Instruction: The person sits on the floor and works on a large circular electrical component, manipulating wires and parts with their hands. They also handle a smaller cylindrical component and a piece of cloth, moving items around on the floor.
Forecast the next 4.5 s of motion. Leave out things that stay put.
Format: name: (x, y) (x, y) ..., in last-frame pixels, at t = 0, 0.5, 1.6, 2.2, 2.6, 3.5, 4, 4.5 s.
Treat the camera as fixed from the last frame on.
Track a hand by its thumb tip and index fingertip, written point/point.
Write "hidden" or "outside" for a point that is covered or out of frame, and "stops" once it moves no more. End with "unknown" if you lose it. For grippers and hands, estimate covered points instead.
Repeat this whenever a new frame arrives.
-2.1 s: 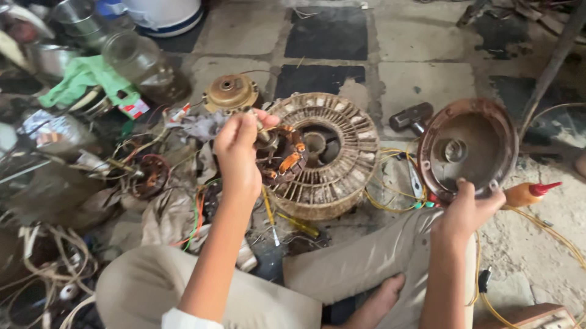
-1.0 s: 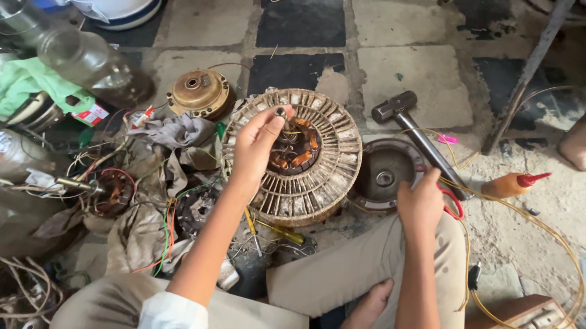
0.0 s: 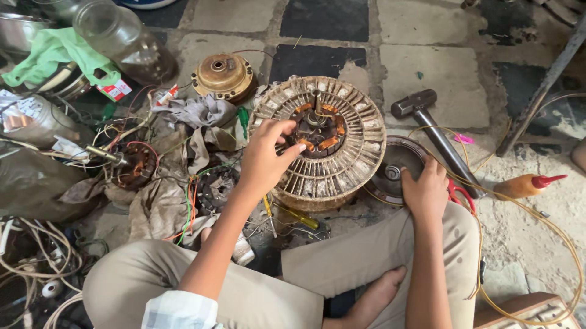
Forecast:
left hand: (301, 148)/(293, 126) (296, 150)/(299, 126) (325, 141)/(315, 137) (303, 136)/(299, 124) (304, 137)/(299, 122) (307, 145)/(307, 131) (318, 151)/(316, 139) (307, 137)/(306, 127)
right hand: (403, 170)/(426, 155) (402, 169)/(422, 157) (393, 169)/(407, 157) (398, 170)/(410, 158) (401, 170)/(412, 160) (398, 170)/(408, 160) (396, 170)/(406, 160) (363, 152)/(361, 143)

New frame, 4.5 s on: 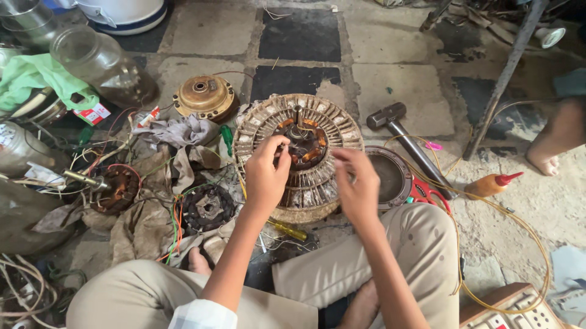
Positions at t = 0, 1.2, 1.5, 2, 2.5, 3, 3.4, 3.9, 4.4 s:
copper-wound stator with shaft: (300, 143) (295, 142) (295, 143) (297, 139) (296, 137) (300, 141) (297, 146) (298, 147) (293, 189)
round dirty plastic grille stand: (299, 153) (299, 153) (299, 153) (299, 153) (299, 153) (299, 153) (299, 153) (299, 153) (296, 196)
left hand: (287, 150)/(285, 140) (289, 147)/(296, 126) (287, 137)/(297, 123) (298, 133)/(296, 123) (293, 128)/(287, 116) (294, 134)/(291, 118) (282, 160)/(283, 147) (309, 175)/(295, 157) (232, 188)/(221, 179)
right hand: (340, 161)/(338, 153) (305, 158)/(299, 146) (291, 161)/(289, 148) (285, 164)/(291, 143) (300, 159)/(297, 154) (303, 159)/(298, 150) (302, 146)/(317, 135) (347, 137)/(361, 126) (350, 216)/(357, 195)

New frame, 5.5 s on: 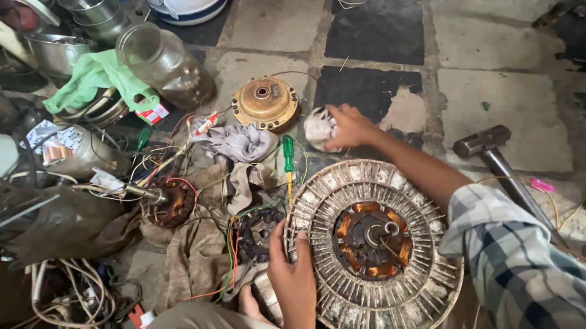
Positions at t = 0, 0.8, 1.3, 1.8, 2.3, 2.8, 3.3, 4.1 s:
round dirty plastic grille stand: (374, 247) (374, 261) stops
crumpled newspaper wrapper: (322, 129) outside outside outside outside outside outside outside
left hand: (301, 234)/(286, 221) outside outside outside outside outside outside/(455, 321) outside
right hand: (326, 149)/(329, 105) outside outside outside outside outside outside outside

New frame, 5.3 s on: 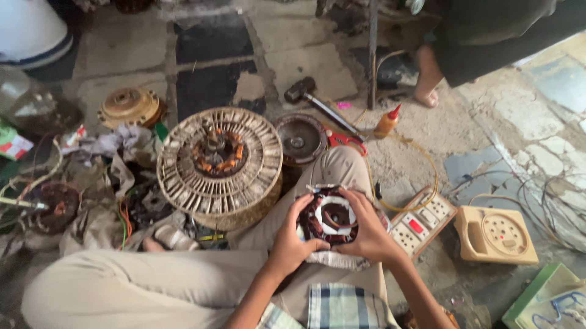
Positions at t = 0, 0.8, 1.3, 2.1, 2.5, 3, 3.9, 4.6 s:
crumpled newspaper wrapper: (335, 228) (335, 228) (335, 215) (328, 218) (318, 224) (318, 216) (407, 153) (382, 147)
left hand: (328, 245)/(308, 196) (275, 220)/(275, 195) (327, 248)/(311, 194) (318, 226)/(307, 195) (306, 230)/(307, 211) (310, 227)/(300, 202) (195, 180)/(192, 165) (204, 131)/(199, 124)
right hand: (334, 249)/(340, 188) (367, 209)/(352, 186) (354, 241)/(382, 186) (331, 216)/(334, 207) (322, 212)/(318, 189) (311, 251)/(307, 193) (387, 154)/(405, 140) (325, 135)/(328, 126)

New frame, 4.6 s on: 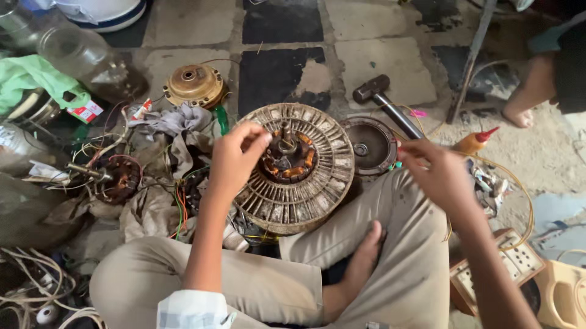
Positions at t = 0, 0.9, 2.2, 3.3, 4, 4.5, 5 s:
copper-wound stator with shaft: (288, 156) (277, 155) stops
left hand: (269, 137)/(265, 129) (271, 133)/(266, 122) (269, 147)/(275, 162) (263, 162)/(255, 147) (270, 159)/(265, 159) (281, 152)/(276, 124) (281, 147)/(287, 137)
right hand: (400, 156)/(403, 144) (281, 142)/(279, 122) (276, 143)/(276, 126) (275, 163)/(295, 160) (275, 167)/(280, 159) (284, 164)/(288, 162) (279, 175)/(283, 167)

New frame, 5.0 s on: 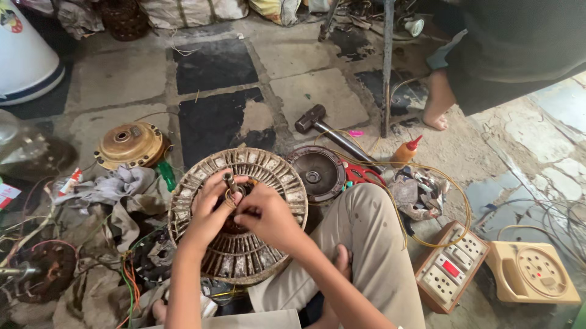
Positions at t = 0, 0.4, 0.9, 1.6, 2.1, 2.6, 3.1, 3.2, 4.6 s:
left hand: (237, 194)/(241, 182) (235, 193)/(239, 184) (233, 211)/(223, 200) (235, 197)/(223, 190) (225, 207)/(219, 212) (228, 202)/(224, 203) (230, 204)/(228, 215) (228, 205)/(224, 212) (224, 188)/(225, 205)
right hand: (240, 222)/(242, 213) (244, 219)/(248, 225) (279, 222)/(273, 220) (270, 209)/(277, 214) (234, 183)/(226, 180) (237, 182)/(230, 180) (234, 183)/(231, 178) (234, 182)/(229, 179) (234, 183)/(230, 174)

